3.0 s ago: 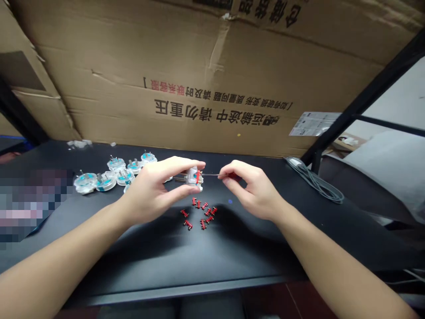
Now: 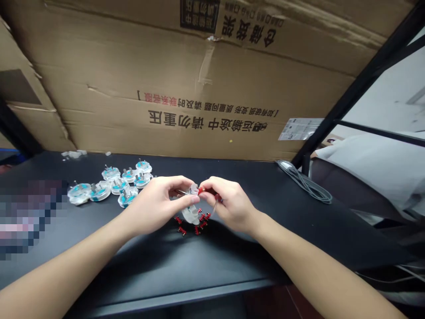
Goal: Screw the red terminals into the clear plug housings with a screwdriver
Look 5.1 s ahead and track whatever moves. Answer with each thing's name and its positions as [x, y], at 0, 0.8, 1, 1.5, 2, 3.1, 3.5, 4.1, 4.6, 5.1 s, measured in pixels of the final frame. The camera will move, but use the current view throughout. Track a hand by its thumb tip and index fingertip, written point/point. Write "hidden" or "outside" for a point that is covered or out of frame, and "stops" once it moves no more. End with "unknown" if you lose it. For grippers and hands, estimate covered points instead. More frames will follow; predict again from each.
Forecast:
red and purple handled screwdriver: [217, 198] [212, 191] [210, 181] [225, 176] [219, 177] stops
clear plug housing with teal insert: [192, 194] [160, 190] [156, 178] [159, 166] stops
small red terminal: [201, 191] [185, 204] stops
left hand: [199, 200]/[200, 198] [167, 199]/[165, 193] [161, 187]/[165, 179] [166, 175]/[173, 174] [167, 182]/[173, 177] [168, 183]/[173, 176] [170, 186]/[174, 178] stops
right hand: [201, 194]/[200, 199] [201, 197]/[203, 199] [208, 185]/[207, 189] [223, 178]/[222, 177] [216, 180]/[215, 170] [217, 182]/[215, 169] [217, 183]/[215, 170] [216, 184]/[214, 174] stops

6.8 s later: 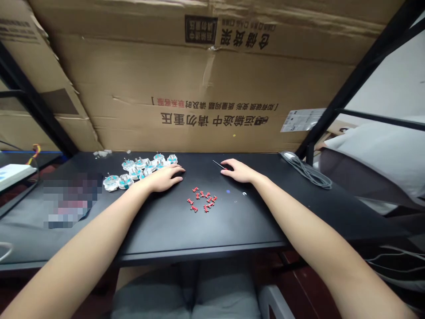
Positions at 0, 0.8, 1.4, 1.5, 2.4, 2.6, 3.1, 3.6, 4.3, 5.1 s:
left hand: [183, 178]/[186, 173] [183, 178]/[186, 173] [184, 178]/[186, 172] [183, 179]/[186, 173] [184, 178]/[186, 173] [184, 178]/[186, 173] [183, 179]/[186, 173] [183, 179]/[185, 173] [175, 170]/[176, 163] [170, 177]/[170, 173]
right hand: [222, 172]/[220, 164] [222, 172]/[220, 165] [221, 172]/[220, 165] [221, 172]/[220, 165] [222, 171]/[221, 163] [222, 171]/[221, 164] [222, 172]/[221, 164] [222, 172]/[220, 164] [210, 174]/[207, 172] [195, 185]/[193, 182]

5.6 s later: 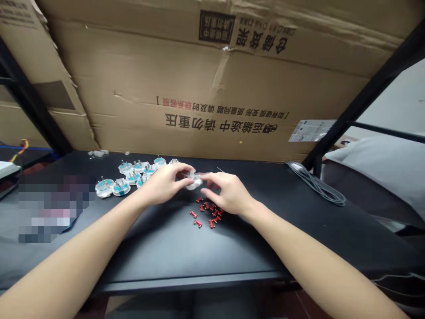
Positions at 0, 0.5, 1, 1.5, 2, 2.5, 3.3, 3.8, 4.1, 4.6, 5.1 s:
clear plug housing with teal insert: [193, 181] [189, 161] [186, 165] [202, 174] [208, 183] stops
small red terminal: [199, 200] [198, 202] [205, 193] [215, 179] [213, 181] [213, 183] [210, 182] [211, 182] [211, 182] [212, 184] [210, 180]
left hand: [195, 178]/[195, 174] [193, 162]/[193, 155] [190, 165]/[190, 156] [205, 181]/[206, 165] [211, 191]/[219, 174] [210, 192]/[217, 175] [212, 191]/[216, 177] [209, 190]/[215, 174] [210, 192]/[214, 175] [211, 192]/[218, 176] [211, 189]/[213, 172]
right hand: [204, 188]/[202, 180] [200, 201]/[198, 203] [198, 200]/[197, 204] [214, 175]/[210, 177] [213, 177]/[208, 180] [212, 177]/[209, 179] [211, 178]/[209, 179] [212, 177]/[210, 182] stops

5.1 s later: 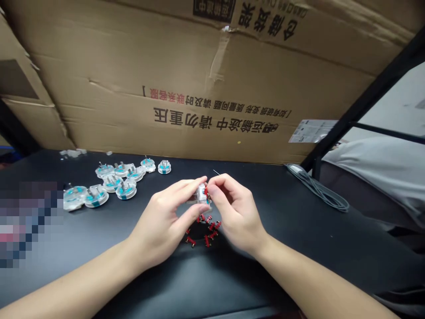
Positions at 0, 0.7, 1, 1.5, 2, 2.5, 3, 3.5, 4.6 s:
red and purple handled screwdriver: [216, 172] [216, 172] [216, 172] [216, 172] [216, 172] [216, 172] [218, 174] [219, 175] [229, 185]
clear plug housing with teal insert: [203, 194] [204, 195] [203, 195] [203, 195] [207, 196] [208, 198] [204, 196] [202, 194] [187, 183]
small red terminal: [206, 191] [207, 193] [207, 192] [207, 193] [212, 197] [212, 197] [208, 193] [206, 188] [190, 179]
left hand: [207, 204]/[210, 181] [206, 207]/[214, 186] [208, 206]/[214, 188] [206, 205]/[213, 183] [210, 209]/[220, 188] [213, 210]/[221, 188] [210, 205]/[216, 186] [209, 200]/[211, 181] [189, 183]/[198, 177]
right hand: [210, 185]/[207, 196] [209, 187]/[206, 193] [209, 189]/[206, 192] [208, 189]/[205, 195] [211, 185]/[211, 202] [215, 182]/[215, 205] [211, 187]/[210, 194] [223, 170]/[223, 184] [230, 188]/[227, 188]

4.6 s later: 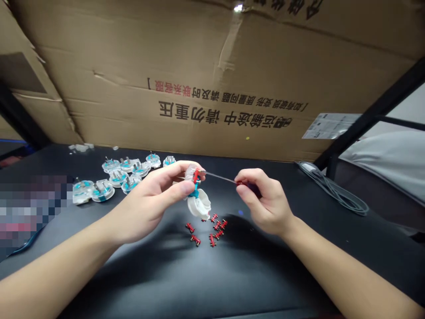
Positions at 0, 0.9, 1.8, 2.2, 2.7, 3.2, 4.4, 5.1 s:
red and purple handled screwdriver: [238, 183] [249, 181] [250, 183] [242, 189] [245, 226] [252, 237] [248, 240] [250, 244]
clear plug housing with teal insert: [193, 181] [195, 181] [195, 182] [195, 185] [208, 212] [215, 221] [216, 216] [217, 215]
small red terminal: [197, 176] [200, 179] [199, 178] [199, 181] [214, 201] [220, 210] stops
left hand: [195, 180]/[205, 174] [199, 189]/[203, 176] [198, 190]/[203, 178] [200, 193]/[204, 182] [215, 199]/[226, 209] [223, 211]/[229, 225] [226, 217]/[232, 215] [222, 220]/[231, 202]
right hand: [239, 187]/[235, 186] [245, 183]/[248, 180] [245, 185]/[245, 185] [243, 186]/[241, 198] [229, 208]/[222, 210] [229, 214]/[221, 210] stops

